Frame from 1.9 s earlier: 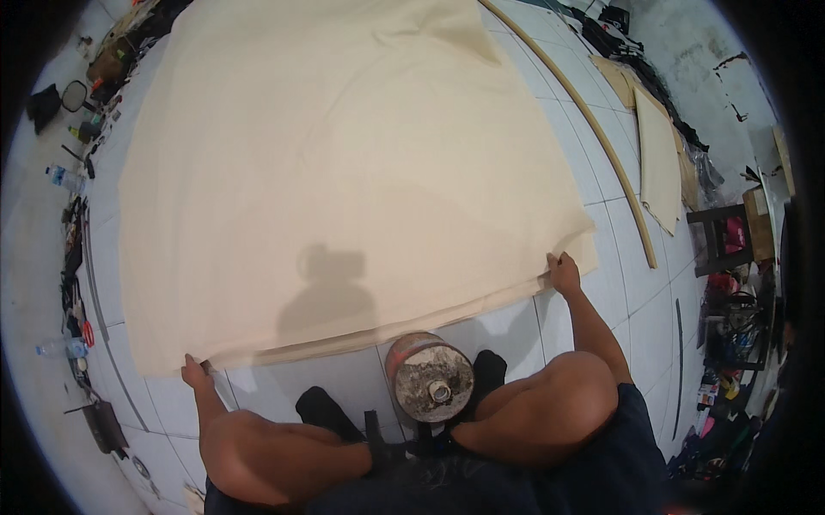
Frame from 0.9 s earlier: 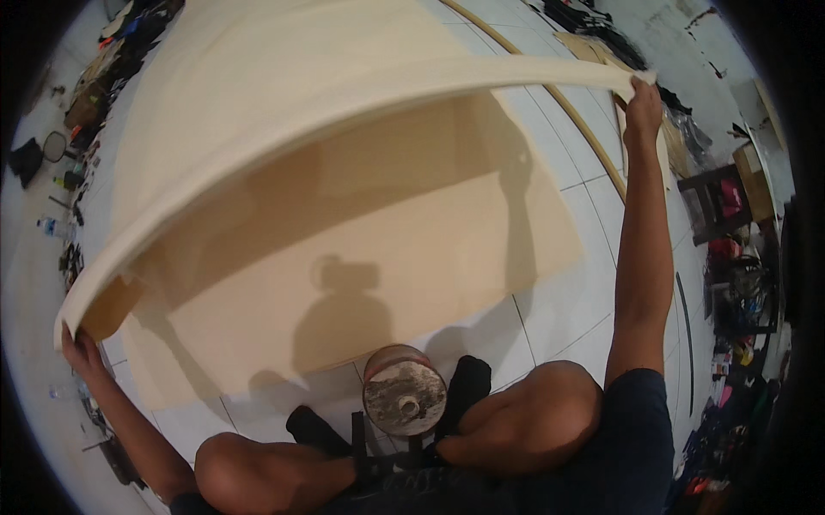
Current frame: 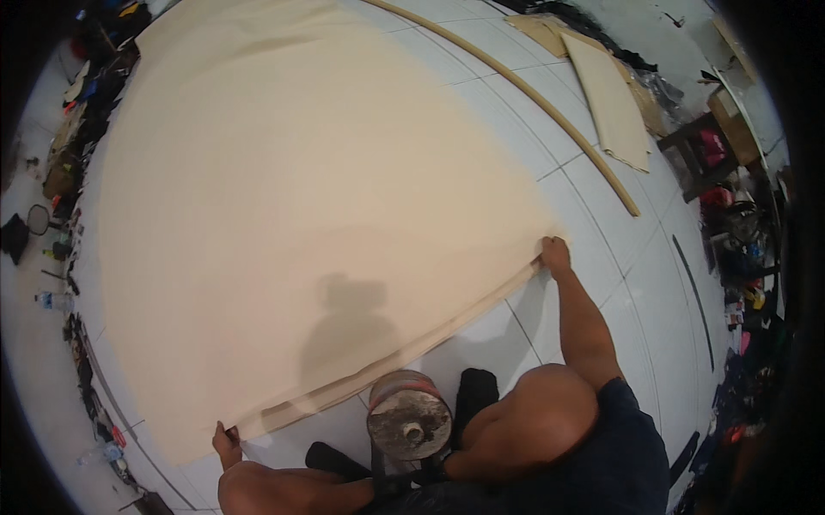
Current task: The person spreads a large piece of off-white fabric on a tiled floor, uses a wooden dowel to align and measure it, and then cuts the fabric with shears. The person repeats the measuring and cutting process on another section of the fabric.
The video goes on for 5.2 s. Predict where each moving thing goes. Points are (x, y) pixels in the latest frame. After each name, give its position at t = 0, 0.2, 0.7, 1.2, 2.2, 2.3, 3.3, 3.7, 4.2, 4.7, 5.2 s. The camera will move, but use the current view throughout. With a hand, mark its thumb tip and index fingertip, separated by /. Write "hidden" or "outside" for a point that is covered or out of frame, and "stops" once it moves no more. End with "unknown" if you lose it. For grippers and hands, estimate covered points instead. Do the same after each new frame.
large off-white fabric sheet: (297, 193) (290, 193) (299, 190) (313, 207) (322, 214) (318, 215) (291, 291) (226, 298) (193, 285) (223, 271) (222, 286)
left hand: (215, 420)/(223, 423) (211, 423)/(219, 425) (167, 425)/(175, 417) (213, 423)/(221, 426) (212, 428)/(220, 430) (210, 430)/(218, 431) (208, 431)/(211, 429) (188, 420)/(189, 410) (127, 432)/(124, 433) (192, 443)/(199, 443) (193, 451)/(199, 451)
right hand: (541, 237)/(542, 247) (532, 236)/(536, 246) (577, 148)/(573, 169) (543, 242)/(544, 253) (562, 229)/(570, 232) (559, 224)/(568, 221) (441, 337)/(432, 301) (464, 342)/(437, 294) (462, 341)/(442, 289) stops

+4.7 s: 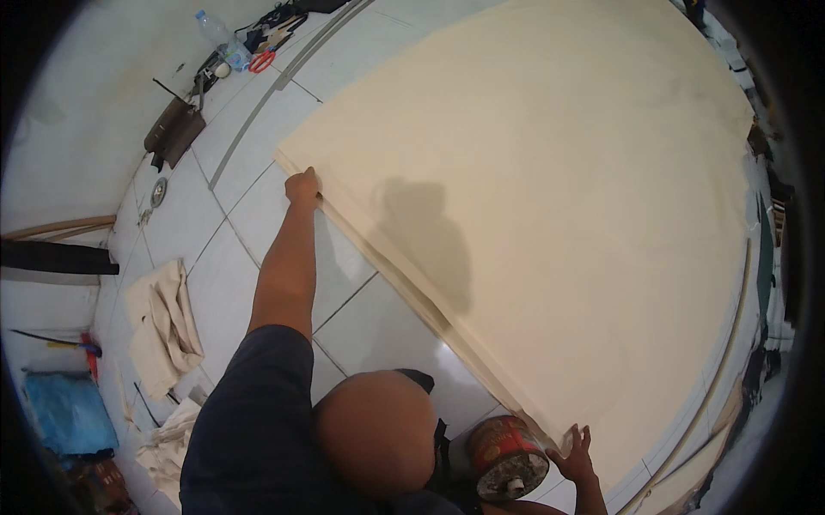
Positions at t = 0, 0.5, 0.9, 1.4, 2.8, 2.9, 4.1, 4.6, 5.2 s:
large off-white fabric sheet: (554, 193) (540, 194) (548, 209) (618, 109) stops
rusty red tin can: (507, 460) (507, 460) (507, 460) (507, 460) (507, 460) (507, 460) (508, 459) (536, 453) (553, 403)
left hand: (313, 168)/(314, 176) (303, 173)/(304, 180) (300, 169)/(291, 177) (327, 159)/(291, 145) (443, 323)/(468, 295) (444, 324)/(468, 295) (461, 354)/(486, 314) (465, 353)/(489, 312) (451, 365)/(467, 323)
right hand: (546, 456)/(580, 427) (546, 459)/(580, 427) (548, 457)/(579, 427) (552, 460)/(580, 430) (555, 428)/(580, 414) (561, 435)/(586, 424) (503, 491)/(515, 479) (545, 475)/(566, 465) (542, 432)/(561, 423)

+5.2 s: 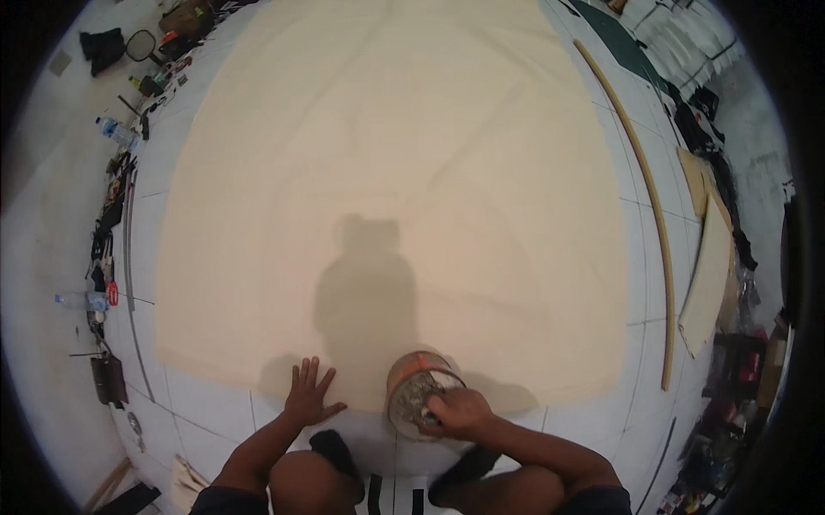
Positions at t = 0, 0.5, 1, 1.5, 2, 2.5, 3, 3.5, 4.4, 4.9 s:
large off-white fabric sheet: (393, 180) (393, 180) (393, 180) (393, 180) (393, 180) (393, 180) (393, 180) (393, 180) (393, 180) outside
rusty red tin can: (424, 393) (412, 381) stops
left hand: (346, 409)/(333, 373) (462, 508)/(445, 460) (196, 503)/(195, 499) (697, 372)/(658, 375) (727, 79)/(707, 75) (686, 99)/(684, 109) outside outside outside outside
right hand: (423, 426)/(436, 408) outside/(563, 507) outside (762, 367)/(754, 371) (748, 329)/(740, 342) (759, 162)/(756, 169) (682, 35)/(683, 41) outside outside outside

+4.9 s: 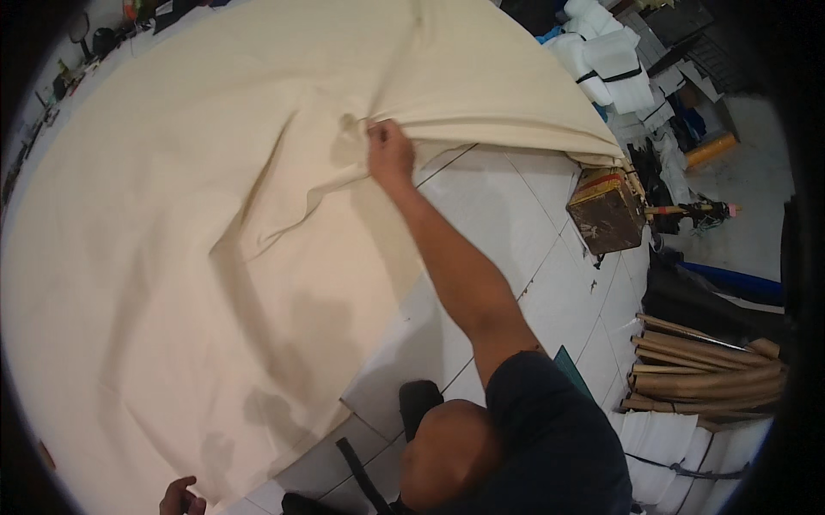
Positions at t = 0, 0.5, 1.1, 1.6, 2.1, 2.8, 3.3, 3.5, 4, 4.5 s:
large off-white fabric sheet: (245, 206) (213, 241) (192, 339) (137, 372) (126, 436) (196, 367) (218, 362) (219, 361) (203, 369) (151, 370)
left hand: (204, 503)/(199, 483) outside (195, 496)/(201, 497) (190, 489)/(204, 492) (140, 512)/(145, 510) (192, 494)/(200, 500) (188, 501)/(198, 506) (189, 502)/(199, 507) (191, 505)/(206, 509) (196, 500)/(207, 501)
right hand: (387, 126)/(390, 133) (439, 130)/(441, 112) (435, 282)/(451, 306) (367, 214)/(363, 212) (467, 18)/(444, 14) (441, 282)/(450, 286) (451, 290)/(459, 295) (453, 294)/(461, 298) (448, 285)/(456, 296) (448, 278)/(462, 288)

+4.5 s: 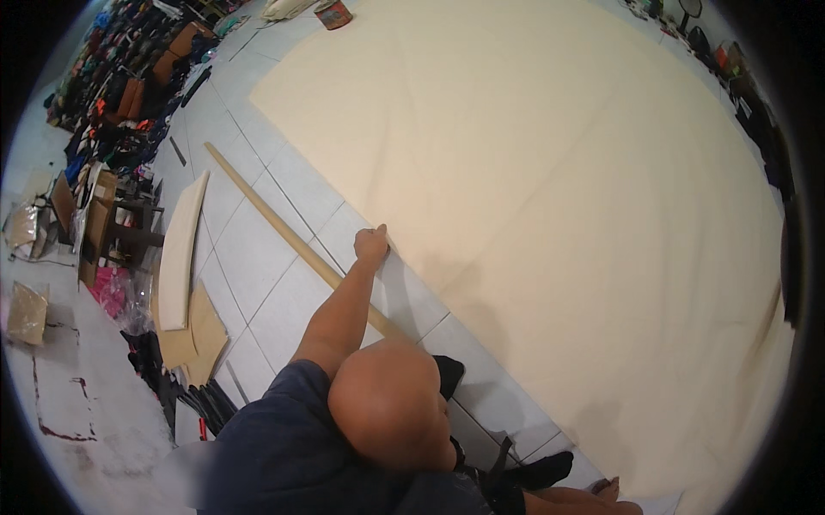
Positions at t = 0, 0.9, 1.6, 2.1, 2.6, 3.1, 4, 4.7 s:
large off-white fabric sheet: (554, 206) (562, 180) stops
long wooden dowel: (294, 239) (294, 239) (282, 236) (319, 213) (537, 147) (454, 211) (559, 163) (401, 177)
left hand: (381, 227)/(379, 239) (411, 242)/(390, 222) (352, 253)/(327, 250) (369, 240)/(352, 245) (501, 321)/(506, 304) (374, 254)/(371, 249) (408, 219)/(380, 203) (381, 199)/(366, 186)
right hand: (623, 465)/(615, 477) (621, 453)/(636, 456) (658, 401)/(672, 387) (487, 316)/(496, 284) (582, 269)/(604, 246) (546, 343)/(558, 312) (579, 244)/(597, 220) (460, 240)/(461, 210)

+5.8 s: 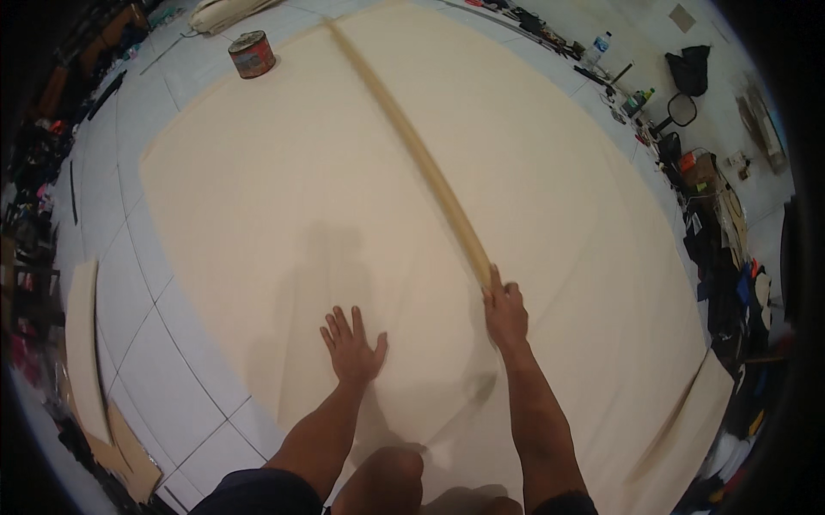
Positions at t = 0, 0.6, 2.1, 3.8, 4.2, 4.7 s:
long wooden dowel: (456, 216) (485, 126) (602, 393) (485, 480) (415, 504) (549, 435)
left hand: (382, 335)/(353, 309) (388, 350)/(359, 323) (373, 318)/(346, 292) (363, 479)/(377, 462) (323, 440)/(311, 425) (388, 461)/(385, 436)
right hand: (490, 295)/(499, 269) (494, 161)/(500, 145) (571, 451)/(586, 441) (499, 508)/(510, 497) outside (514, 508)/(531, 498)

